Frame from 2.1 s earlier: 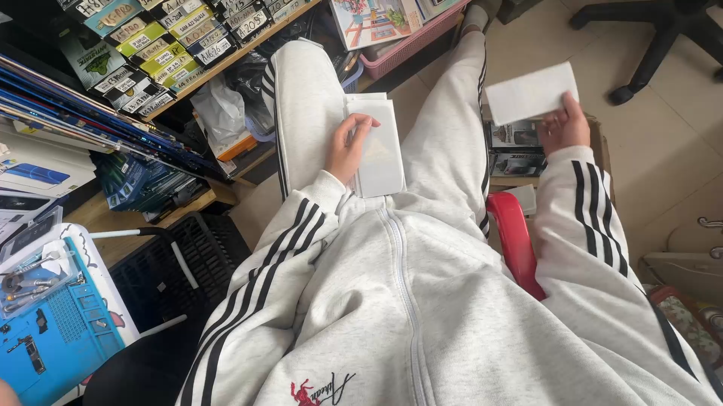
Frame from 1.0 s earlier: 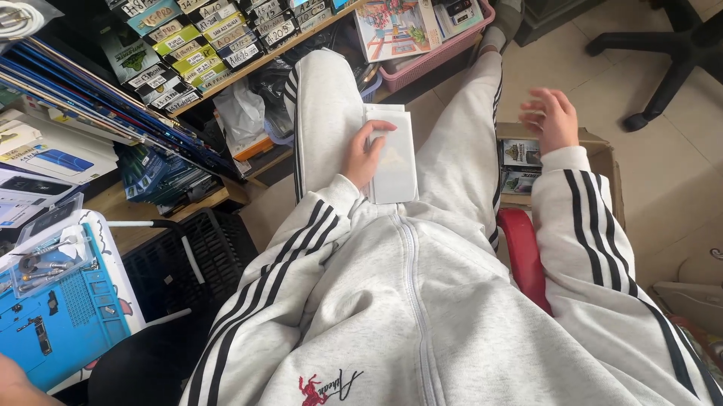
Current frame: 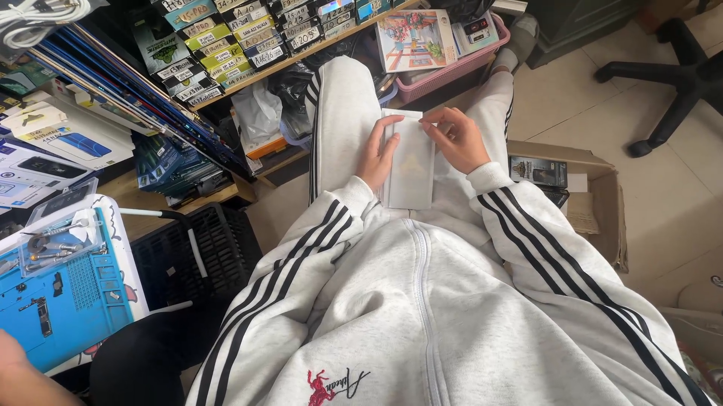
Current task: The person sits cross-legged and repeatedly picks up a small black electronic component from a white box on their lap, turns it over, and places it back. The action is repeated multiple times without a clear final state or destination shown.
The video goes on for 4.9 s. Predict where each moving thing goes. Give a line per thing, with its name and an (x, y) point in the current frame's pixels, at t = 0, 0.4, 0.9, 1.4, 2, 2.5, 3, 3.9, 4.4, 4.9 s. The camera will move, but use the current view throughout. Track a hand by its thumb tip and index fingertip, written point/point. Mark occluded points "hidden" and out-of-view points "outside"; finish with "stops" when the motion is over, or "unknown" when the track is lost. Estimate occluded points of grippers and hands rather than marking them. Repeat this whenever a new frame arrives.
black screen protector with gold logo: hidden hidden hidden hidden (424, 160) (429, 145) (434, 127) (477, 96) (492, 98) (452, 118)
left hand: (396, 133)/(402, 116) (401, 132)/(398, 113) (420, 146)/(412, 138) (422, 147)/(412, 140) (424, 150)/(413, 146) (419, 151)/(408, 148) (418, 150)/(408, 146) (417, 147)/(409, 146) (415, 147)/(409, 147) (412, 143)/(408, 145)
right hand: (423, 124)/(422, 119) (427, 123)/(426, 120) (429, 119)/(435, 131) (425, 121)/(429, 134) (431, 119)/(432, 125) (428, 114)/(430, 120) (440, 99)/(439, 108) (499, 84)/(489, 85) (521, 84)/(514, 80) (466, 91)/(459, 92)

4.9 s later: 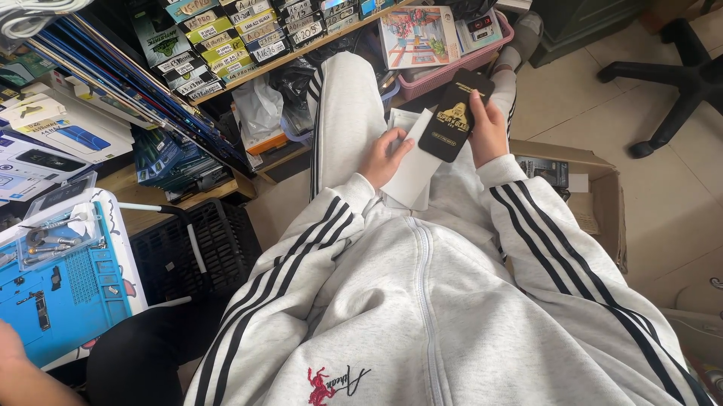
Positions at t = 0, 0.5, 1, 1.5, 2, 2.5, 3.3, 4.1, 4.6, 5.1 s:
translucent white sleeve: (415, 166) (409, 172) (409, 172) (409, 173) (410, 172) (410, 172) (410, 172) (406, 178) stops
black screen protector with gold logo: (455, 115) (444, 124) (439, 121) (439, 121) (439, 121) (438, 121) (439, 120) (429, 122) stops
right hand: (469, 88)/(462, 89) (452, 103)/(479, 75) (444, 110)/(439, 92) (445, 110)/(443, 91) (445, 110)/(442, 95) (442, 112)/(436, 102) (436, 116)/(430, 111) (428, 119)/(419, 111) (442, 110)/(435, 96) (441, 111)/(433, 90)

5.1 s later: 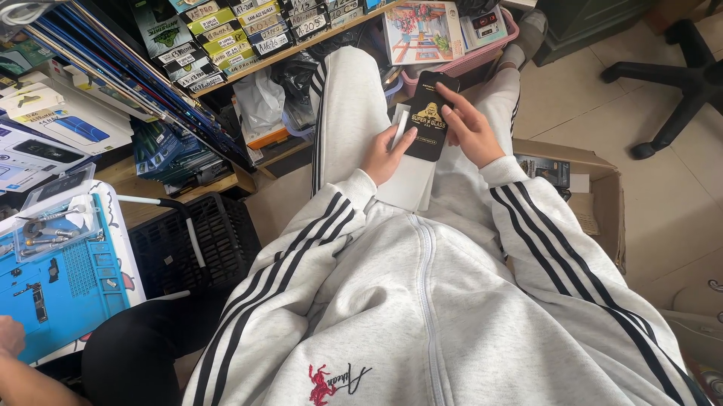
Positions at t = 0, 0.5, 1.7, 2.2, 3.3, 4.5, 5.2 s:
black screen protector with gold logo: (429, 116) (430, 116) (423, 111) (431, 118) (436, 120) (473, 84) (458, 95)
right hand: (446, 109)/(438, 87) (436, 115)/(428, 87) (426, 131)/(409, 121) (449, 106)/(451, 76) (441, 105)/(442, 109) (488, 80)/(488, 79) (466, 87)/(462, 85)

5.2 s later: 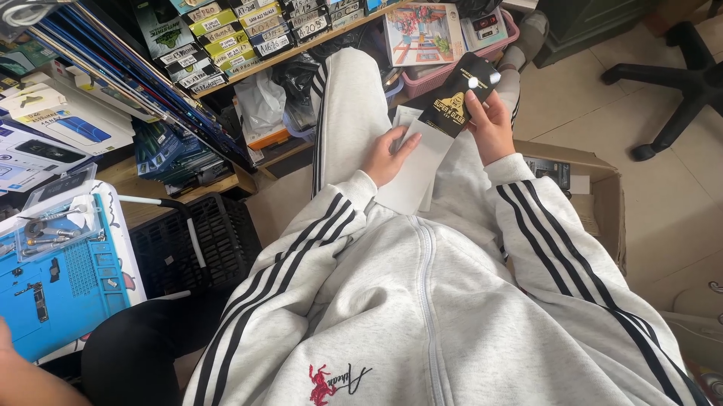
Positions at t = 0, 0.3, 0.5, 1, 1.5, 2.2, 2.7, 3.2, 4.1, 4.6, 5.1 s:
translucent white sleeve: (415, 167) (415, 167) (415, 167) (415, 169) (414, 168) (465, 116) (547, 188) (550, 236) hidden hidden hidden
black screen protector with gold logo: (459, 97) (442, 114) (441, 117) (420, 147) (415, 164) hidden hidden hidden hidden hidden hidden
left hand: (421, 134)/(420, 140) (422, 135)/(419, 140) (418, 137)/(412, 129) (424, 134)/(414, 131) (427, 133)/(415, 129) (412, 133)/(414, 141) (413, 136)/(417, 146) (414, 136)/(418, 146) (416, 135)/(421, 141) (411, 145)/(423, 141) (416, 139)/(419, 134)
right hand: (467, 90)/(463, 87) (444, 109)/(449, 91) (454, 106)/(467, 74) (437, 115)/(435, 107) (429, 132)/(430, 125) (484, 92)/(496, 78) (571, 191)/(574, 190) (573, 234)/(582, 235) (571, 219)/(580, 222) (485, 116)/(483, 104) (424, 125)/(426, 107)

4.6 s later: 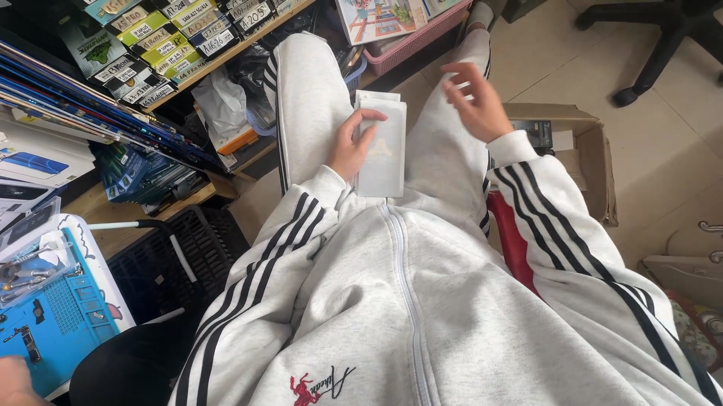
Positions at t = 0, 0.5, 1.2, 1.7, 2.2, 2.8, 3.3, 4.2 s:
translucent white sleeve with protector inside: (382, 150) (382, 147) (381, 145) (384, 135) (382, 144) (382, 145) (382, 145) (387, 143)
left hand: (372, 127)/(384, 121) (378, 120)/(380, 114) (368, 114)/(369, 102) (381, 115)/(376, 107) (385, 118)/(380, 117) (395, 121)/(385, 120) (394, 122)/(381, 126) (393, 123)/(381, 127)
right hand: (445, 84)/(442, 72) (382, 105)/(381, 84) (399, 92)/(404, 81) (398, 95)/(400, 89) (399, 93)/(399, 104) (391, 98)/(395, 106) (392, 99)/(394, 111) (397, 93)/(400, 106)

